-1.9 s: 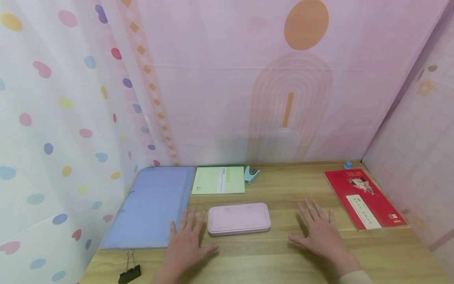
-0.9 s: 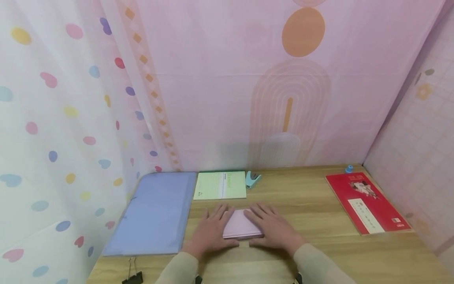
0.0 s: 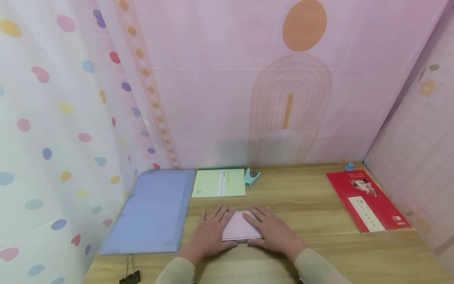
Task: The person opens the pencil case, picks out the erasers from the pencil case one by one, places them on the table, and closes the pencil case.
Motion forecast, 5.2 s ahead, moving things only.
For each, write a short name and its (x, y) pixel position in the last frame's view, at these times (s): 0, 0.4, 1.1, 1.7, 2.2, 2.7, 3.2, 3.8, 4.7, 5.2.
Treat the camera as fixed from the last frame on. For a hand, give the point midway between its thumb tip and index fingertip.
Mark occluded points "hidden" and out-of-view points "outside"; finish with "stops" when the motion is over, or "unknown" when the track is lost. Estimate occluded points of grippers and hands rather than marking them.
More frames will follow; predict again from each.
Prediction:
pink pencil case: (240, 226) (241, 226) (241, 226) (243, 230) (247, 231) (247, 225) (248, 221) stops
left hand: (226, 224) (226, 224) (226, 224) (213, 227) (212, 231) (215, 233) (215, 234) (214, 232) (218, 231) (218, 231)

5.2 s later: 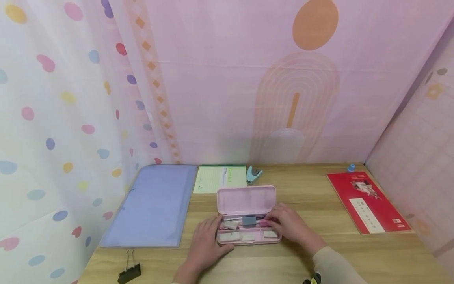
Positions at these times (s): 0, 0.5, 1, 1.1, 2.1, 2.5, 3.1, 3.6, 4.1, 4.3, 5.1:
pink eraser: (264, 223) (297, 207) (301, 202) stops
blue-gray eraser: (249, 221) (249, 221) (249, 221) (249, 221) (249, 221) (249, 221) (249, 221) (249, 221) (256, 220) (274, 213) (304, 210)
right hand: (254, 220) (283, 206) (288, 201) (287, 200) (288, 199) (266, 208) (241, 218) (239, 220) (247, 219) (262, 213) (292, 210)

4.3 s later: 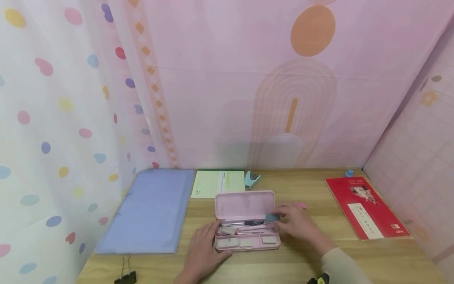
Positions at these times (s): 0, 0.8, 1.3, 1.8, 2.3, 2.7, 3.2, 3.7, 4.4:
blue-gray eraser: (272, 218) (303, 215) stops
grayish-white eraser: (229, 230) (229, 230) (229, 230) (229, 230) (229, 230) (229, 230) (229, 230) (243, 227) (305, 226)
right hand: (261, 218) (291, 215) (291, 214) (276, 213) (233, 228) (220, 231) (217, 230) (234, 225) (294, 224)

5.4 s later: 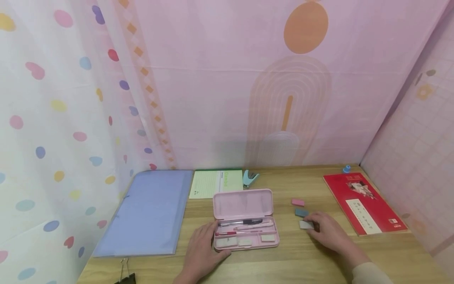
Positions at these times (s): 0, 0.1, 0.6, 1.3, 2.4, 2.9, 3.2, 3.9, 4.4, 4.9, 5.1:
small white eraser: (267, 237) (267, 237) (267, 237) (266, 238) (266, 239) (272, 226) (301, 214) (318, 209) stops
right hand: (293, 224) (293, 225) (280, 225) (255, 236) (253, 240) (262, 228) (288, 213) (305, 208) (305, 208) (275, 217) (253, 230)

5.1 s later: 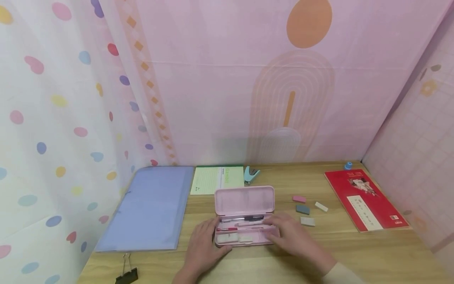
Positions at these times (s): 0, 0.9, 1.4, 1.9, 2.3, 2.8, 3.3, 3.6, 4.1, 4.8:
small white eraser: (245, 238) (245, 239) (244, 238) (252, 235) (305, 222) (323, 221) stops
right hand: (254, 226) (234, 238) (233, 237) (244, 230) (293, 218) (312, 217) (309, 219) (309, 219) (303, 214) (227, 238)

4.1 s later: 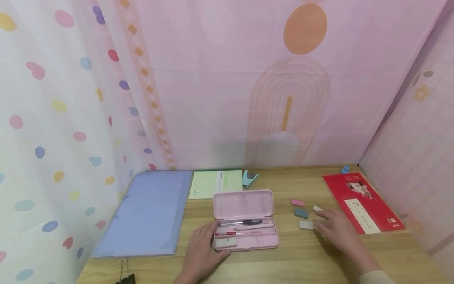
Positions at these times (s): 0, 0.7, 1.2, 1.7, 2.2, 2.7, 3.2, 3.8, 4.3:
long white eraser: (226, 242) (226, 242) (225, 242) (225, 242) (224, 242) (226, 242) (293, 234) (320, 242) (320, 240)
right hand: (301, 218) (225, 242) (220, 243) (220, 242) (218, 240) (221, 236) (284, 231) (311, 237) (307, 240)

